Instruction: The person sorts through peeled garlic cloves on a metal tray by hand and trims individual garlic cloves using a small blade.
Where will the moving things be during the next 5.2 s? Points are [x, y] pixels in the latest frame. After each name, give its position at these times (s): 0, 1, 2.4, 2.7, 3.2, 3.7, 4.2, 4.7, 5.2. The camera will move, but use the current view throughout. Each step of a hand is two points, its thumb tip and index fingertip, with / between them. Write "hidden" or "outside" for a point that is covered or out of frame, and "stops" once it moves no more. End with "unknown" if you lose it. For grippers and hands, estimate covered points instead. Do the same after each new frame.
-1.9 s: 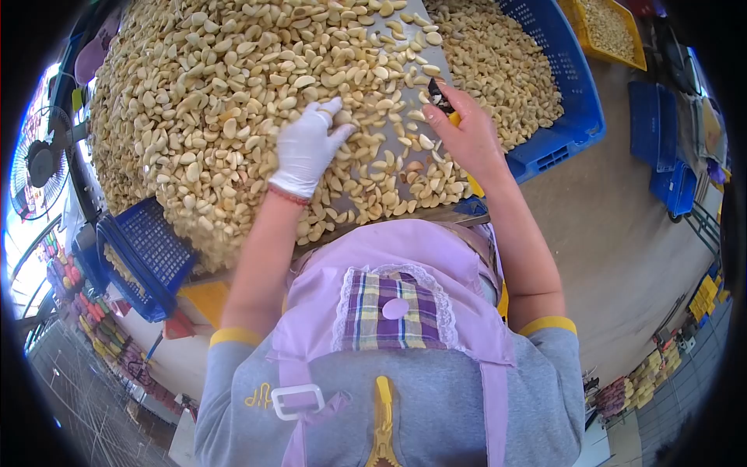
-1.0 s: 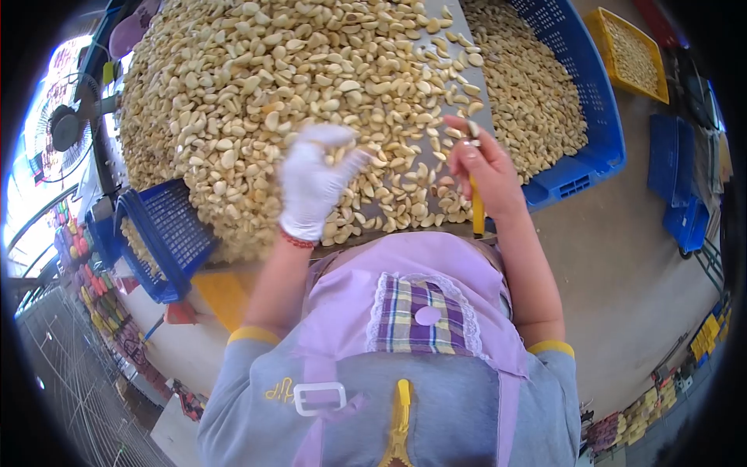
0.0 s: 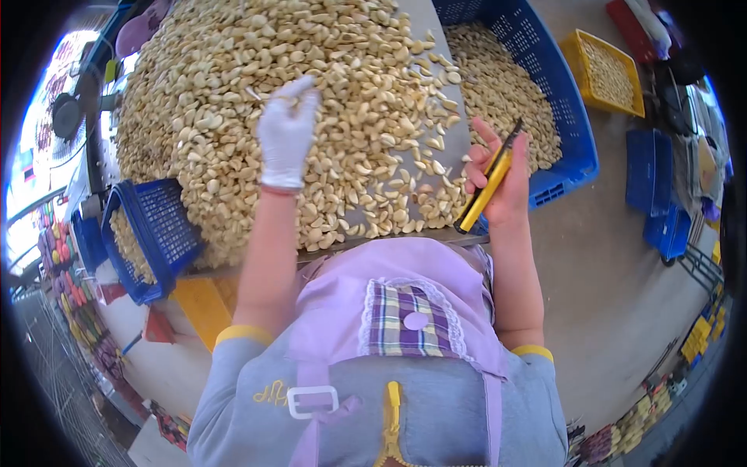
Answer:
yellow utility knife: [491, 181] [471, 180] [439, 181] [440, 171] [419, 184] [429, 179] [422, 169] [442, 177] [482, 166]
peeled garlic clove: hidden hidden hidden [372, 122] [395, 169] hidden hidden hidden hidden
left hand: [317, 95]/[310, 81] [335, 111]/[332, 98] [360, 121]/[348, 120] [375, 127]/[371, 121] [383, 175]/[380, 171] [306, 113]/[301, 98] [318, 112]/[321, 104] [379, 163]/[382, 154] [397, 113]/[412, 95]
right hand: [519, 133]/[474, 122] [483, 135]/[465, 126] [424, 153]/[419, 132] [419, 158]/[417, 133] [393, 189]/[382, 150] [412, 163]/[404, 142] [402, 161]/[398, 133] [429, 149]/[424, 132] [484, 125]/[473, 109]

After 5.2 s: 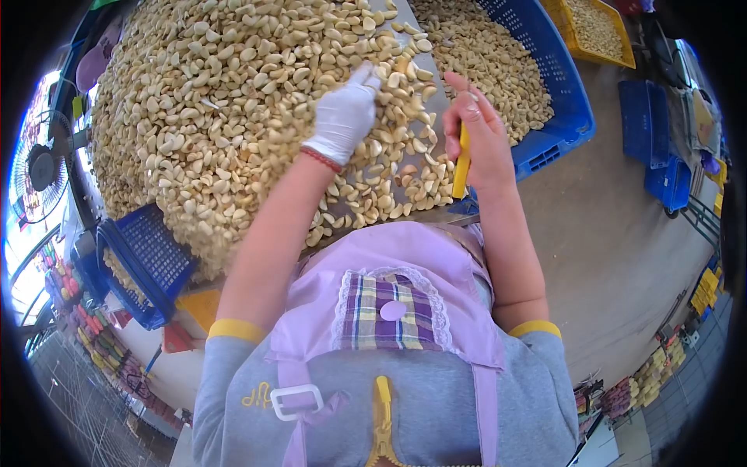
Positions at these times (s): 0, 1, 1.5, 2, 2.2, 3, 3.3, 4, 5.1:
yellow utility knife: [465, 142] [490, 145] [491, 148] [485, 148] [479, 145] [460, 123] [479, 133] [501, 147] [470, 156]
handful of garlic cloves: hidden [308, 107] [368, 121] hidden hidden hidden hidden hidden [367, 146]
left hand: [365, 93]/[379, 72] [328, 87]/[340, 71] [378, 113]/[391, 106] [430, 105]/[431, 99] [432, 108]/[436, 91] [299, 141]/[314, 125] [352, 130]/[351, 108] [426, 185]/[423, 170] [362, 140]/[373, 132]
right hand: [462, 98]/[447, 80] [500, 99]/[479, 89] [500, 102]/[478, 91] [485, 105]/[470, 93] [478, 103]/[464, 93] [429, 117]/[438, 95] [457, 117]/[459, 99] [502, 105]/[489, 96] [450, 132]/[443, 107]

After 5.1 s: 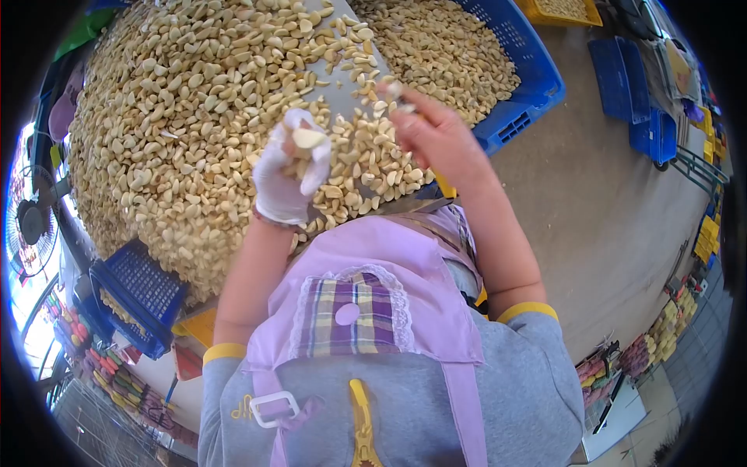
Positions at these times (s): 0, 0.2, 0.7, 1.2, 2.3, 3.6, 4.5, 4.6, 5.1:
yellow utility knife: [420, 138] [478, 126] [476, 127] [481, 131] [414, 147] [339, 176] [418, 150] [419, 145] [351, 198]
handful of garlic cloves: [302, 149] [323, 127] [326, 123] [329, 119] [354, 150] hidden hidden hidden hidden
left hand: [295, 145]/[307, 134] [348, 129]/[353, 120] [364, 120]/[364, 102] [331, 101]/[337, 102] [352, 121]/[360, 129] [96, 304]/[75, 320] [300, 224]/[323, 200] [305, 239]/[328, 226] [279, 133]/[277, 105]
right hand: [392, 117]/[385, 93] [468, 86]/[455, 65] [470, 83]/[456, 66] [479, 87]/[463, 72] [383, 159]/[380, 103] [321, 193]/[307, 157] [378, 128]/[382, 107] [382, 119]/[382, 106] [341, 209]/[308, 192]

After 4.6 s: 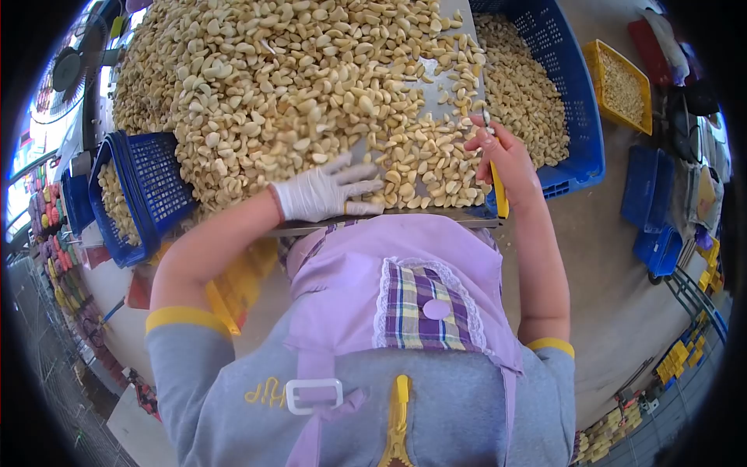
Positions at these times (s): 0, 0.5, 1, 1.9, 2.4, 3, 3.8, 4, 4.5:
yellow utility knife: [494, 167] [420, 185] [508, 162] [553, 162] [552, 163] [500, 132] [450, 161] [470, 151] [492, 153]
peeled garlic clove: hidden hidden hidden hidden hidden [381, 107] [426, 133] [412, 153] hidden
left hand: [345, 209]/[376, 204] [372, 101]/[385, 76] [335, 180]/[335, 162] [431, 109]/[440, 85] [387, 102]/[388, 88] [377, 111]/[375, 101] [410, 134]/[412, 136] [395, 144]/[405, 144] [414, 100]/[416, 92]
right hand: [478, 132]/[473, 123] [404, 191]/[385, 162] [479, 156]/[476, 144] [545, 128]/[553, 122] [572, 126]/[560, 128] [508, 98]/[505, 106] [423, 169]/[420, 115] [444, 141]/[446, 99] [481, 127]/[479, 104]

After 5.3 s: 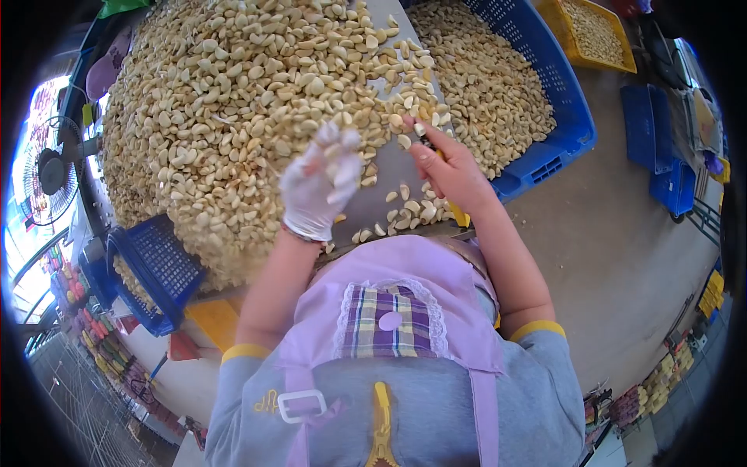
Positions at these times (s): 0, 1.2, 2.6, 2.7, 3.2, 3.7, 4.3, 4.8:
yellow utility knife: [441, 167] [442, 171] [453, 165] [440, 165] [474, 183] [467, 169] [422, 175] [444, 174]
left hand: [314, 154]/[326, 138] [265, 123]/[259, 116] [367, 151]/[369, 143] [363, 152]/[366, 141] [399, 178]/[391, 166] [381, 141]/[386, 131] [386, 160]/[378, 160] [320, 105]/[302, 90]
right hand: [411, 150]/[408, 126] [428, 132]/[412, 109] [432, 142]/[426, 123] [413, 156]/[409, 126] [454, 147]/[442, 112] [442, 151]/[437, 120] [393, 180]/[385, 138] [430, 138]/[413, 112]

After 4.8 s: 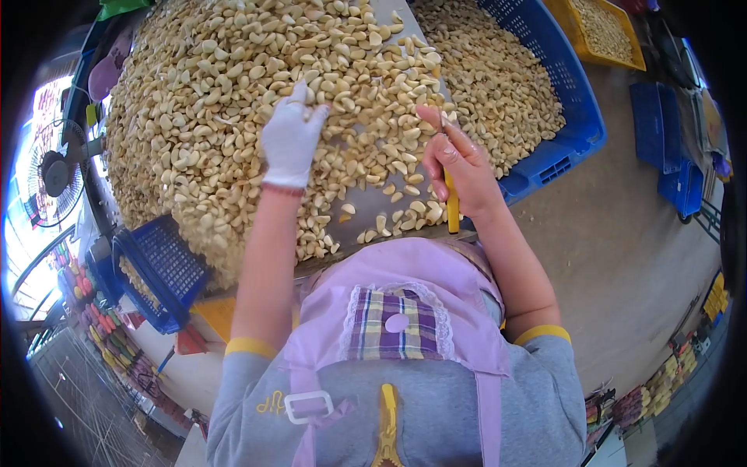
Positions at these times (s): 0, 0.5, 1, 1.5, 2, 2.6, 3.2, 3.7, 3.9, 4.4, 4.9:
yellow utility knife: [449, 177] [445, 184] [411, 180] [416, 185] [425, 186] [398, 171] [405, 176] [407, 181] [406, 182] [401, 187] [409, 193]
handful of garlic cloves: hidden hidden hidden [341, 172] hidden hidden [334, 163] [346, 181] [349, 195] [342, 190] [336, 185]
left hand: [323, 104]/[304, 89] [309, 95]/[313, 85] [366, 154]/[363, 132] [368, 173]/[351, 124] [281, 107]/[270, 98] [338, 140]/[339, 126] [362, 164]/[355, 149] [333, 147]/[354, 147] [341, 169]/[356, 177] [358, 178]/[363, 184] [361, 180]/[352, 172]
right hand: [435, 140]/[418, 113] [425, 151]/[411, 126] [383, 188]/[381, 138] [385, 177]/[371, 145] [400, 158]/[387, 132] [374, 178]/[370, 121] [374, 186]/[364, 135] [376, 182]/[365, 134] [373, 185]/[360, 143] [369, 193]/[354, 158] [380, 197]/[370, 142]

